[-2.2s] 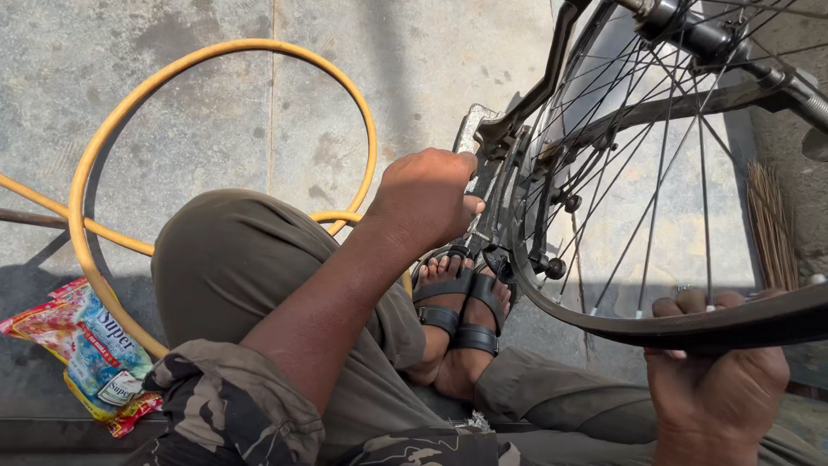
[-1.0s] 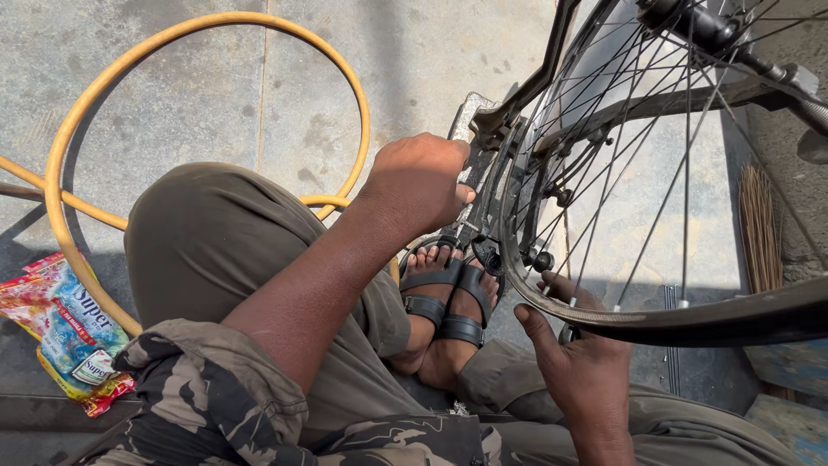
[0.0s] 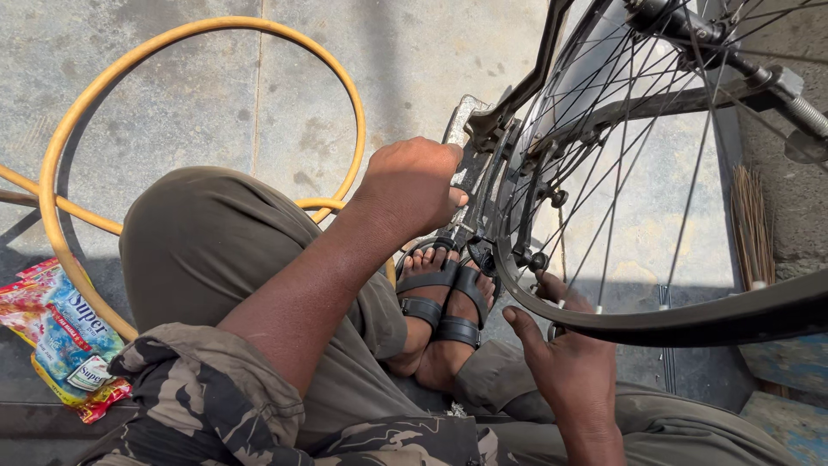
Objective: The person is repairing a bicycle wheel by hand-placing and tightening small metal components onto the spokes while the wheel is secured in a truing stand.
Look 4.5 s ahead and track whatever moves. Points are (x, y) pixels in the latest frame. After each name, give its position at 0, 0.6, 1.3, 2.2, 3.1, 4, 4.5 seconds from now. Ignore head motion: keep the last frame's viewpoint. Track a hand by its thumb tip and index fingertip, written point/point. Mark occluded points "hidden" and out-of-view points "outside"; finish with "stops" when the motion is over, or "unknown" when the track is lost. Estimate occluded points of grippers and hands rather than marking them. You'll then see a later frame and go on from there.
black spoked bicycle wheel: (662, 162) (665, 160) (662, 159) (660, 153) (670, 158) (680, 162) (677, 184)
round metal spoke wrench: (555, 333) (555, 332) (553, 324) (642, 358) (578, 340) (634, 364) (680, 345)
left hand: (462, 203)/(442, 179) (461, 202)/(439, 182) (459, 203)/(439, 180) (457, 200)/(438, 179) (458, 205)/(438, 182) (471, 248)/(455, 224) (492, 288)/(496, 266)
right hand: (508, 313)/(544, 280) (504, 314)/(542, 281) (520, 303)/(529, 284) (599, 329)/(614, 318) (531, 316)/(544, 303) (597, 330)/(606, 319) (747, 328)/(700, 321)

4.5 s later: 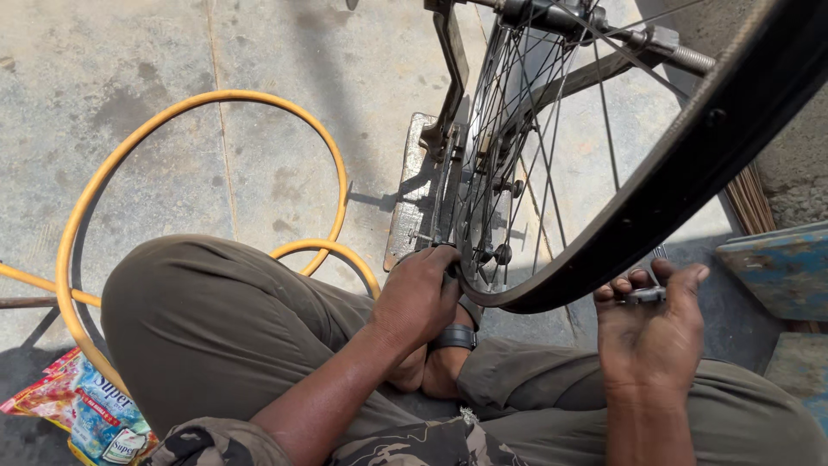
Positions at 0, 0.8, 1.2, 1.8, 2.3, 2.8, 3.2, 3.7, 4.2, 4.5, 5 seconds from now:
black spoked bicycle wheel: (602, 142) (418, 126) (404, 112) (382, 113) (482, 130) (409, 120) (369, 133) (394, 131) (408, 130) (406, 123) (410, 123)
round metal spoke wrench: (643, 296) (617, 268) (566, 190) (501, 224) (559, 224) (488, 236) (484, 239) (485, 239) (481, 244) stops
left hand: (455, 280)/(456, 257) (447, 282)/(443, 265) (452, 280)/(439, 249) (447, 289)/(442, 255) (441, 274)/(433, 267) (449, 278)/(454, 251) (460, 276)/(449, 229) (476, 232)/(478, 219) (488, 227)/(480, 236) (478, 245)/(474, 235) (485, 257)/(477, 243)
right hand: (700, 266)/(657, 269) (626, 266)/(626, 252) (571, 203)/(569, 172) (514, 223)/(503, 206) (561, 225)/(543, 205) (493, 238)/(489, 218) (490, 240)/(488, 225) (485, 244)/(489, 223) (489, 245)/(488, 236) (490, 240)/(496, 231) (526, 236)/(529, 228)

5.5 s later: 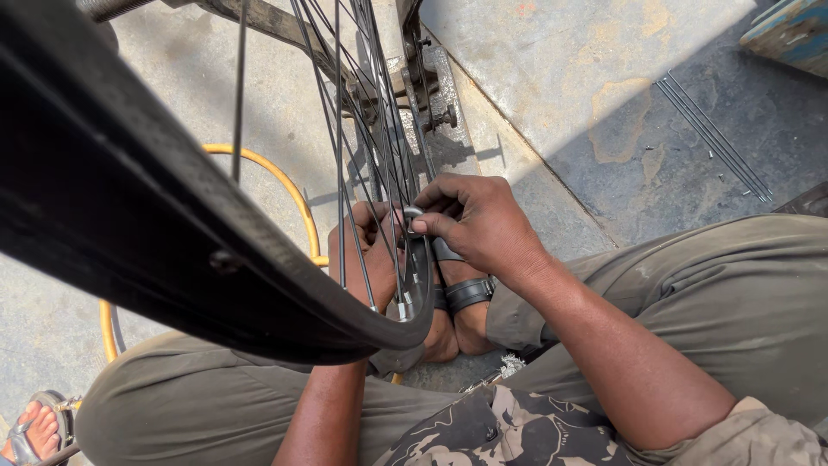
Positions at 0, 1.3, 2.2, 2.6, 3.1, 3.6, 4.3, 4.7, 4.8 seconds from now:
black spoked bicycle wheel: (252, 175) (251, 152) (254, 156) (257, 157) (260, 157) (247, 136) (296, 112) (279, 90) (275, 73)
round metal spoke wrench: (411, 220) (419, 210) (418, 212) (418, 208) (419, 207) (457, 146) (524, 146) stops
left hand: (398, 211)/(400, 217) (405, 207)/(397, 197) (408, 215)/(401, 201) (406, 213)/(399, 198) (405, 216)/(400, 206) (401, 217)/(392, 199) (324, 350)/(318, 321) (403, 331)/(392, 325) (416, 327)/(407, 308)
right hand: (414, 224)/(421, 207) (416, 208)/(419, 190) (414, 216)/(427, 183) (430, 213)/(424, 197) (427, 209)/(419, 194) (461, 146)/(465, 123) (527, 148)/(532, 134) (530, 151)/(534, 137) (528, 155)/(532, 138)

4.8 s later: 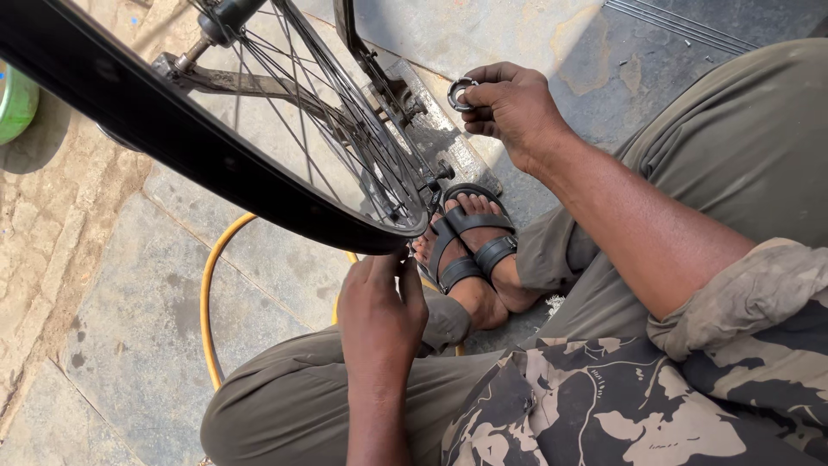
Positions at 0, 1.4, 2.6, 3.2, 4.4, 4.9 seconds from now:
black spoked bicycle wheel: (246, 110) (231, 84) (231, 84) (238, 100) (235, 103) (233, 110)
left hand: (414, 263)/(401, 251) outside outside (298, 187)/(254, 210) (371, 247)/(359, 250) (378, 215)/(375, 228)
right hand: (467, 95)/(468, 81) (466, 97)/(466, 88) (467, 84)/(466, 74) (462, 91)/(461, 82) (458, 104)/(458, 95) (436, 145)/(457, 157)

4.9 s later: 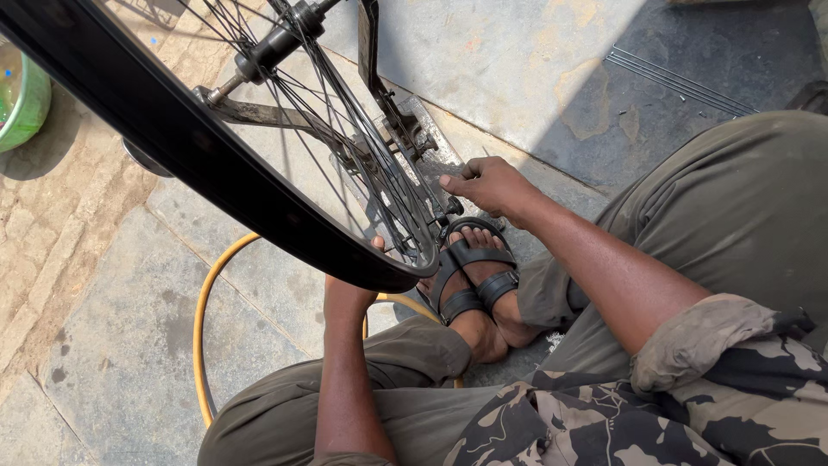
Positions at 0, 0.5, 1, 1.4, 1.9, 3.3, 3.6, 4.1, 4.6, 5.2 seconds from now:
left hand: (383, 245)/(378, 257) (377, 251)/(365, 241) (429, 261)/(404, 235) (435, 261)/(407, 237) (437, 256)/(410, 239) (435, 257)/(412, 240) (434, 257)/(408, 240) (399, 302)/(394, 288) (367, 283)/(339, 268) (417, 294)/(405, 281)

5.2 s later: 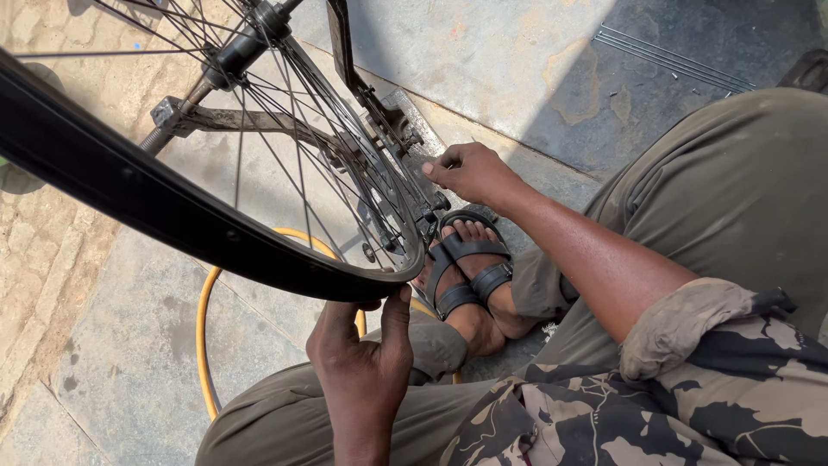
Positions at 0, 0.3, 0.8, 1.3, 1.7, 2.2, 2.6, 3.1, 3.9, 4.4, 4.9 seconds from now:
black spoked bicycle wheel: (233, 136) (227, 138) (238, 148) (239, 176) (255, 167) (245, 178) (240, 187) (258, 145) (254, 164) (236, 205) (229, 219)
round metal spoke wrench: hidden hidden hidden (466, 139) (454, 142) (444, 144) (444, 146) (442, 160) (416, 207) (406, 180) (414, 173)
left hand: (401, 292)/(387, 280) (405, 287)/(398, 274) (362, 279)/(353, 252) (372, 191)/(350, 160) (365, 178)/(353, 158) (364, 173)/(353, 155) (359, 175)/(350, 158) (331, 188)/(351, 200) (341, 191)/(352, 190) (356, 182)/(348, 169) (359, 186)/(345, 173)
right hand: (425, 171)/(441, 174) (424, 172)/(441, 175) (438, 132)/(443, 151) (465, 134)/(467, 120) (447, 136)/(450, 130) (442, 127)/(444, 135) (452, 118)/(437, 132) (446, 131)/(435, 147) (418, 200)/(409, 190) (413, 171)/(400, 166) (413, 167)/(393, 167)

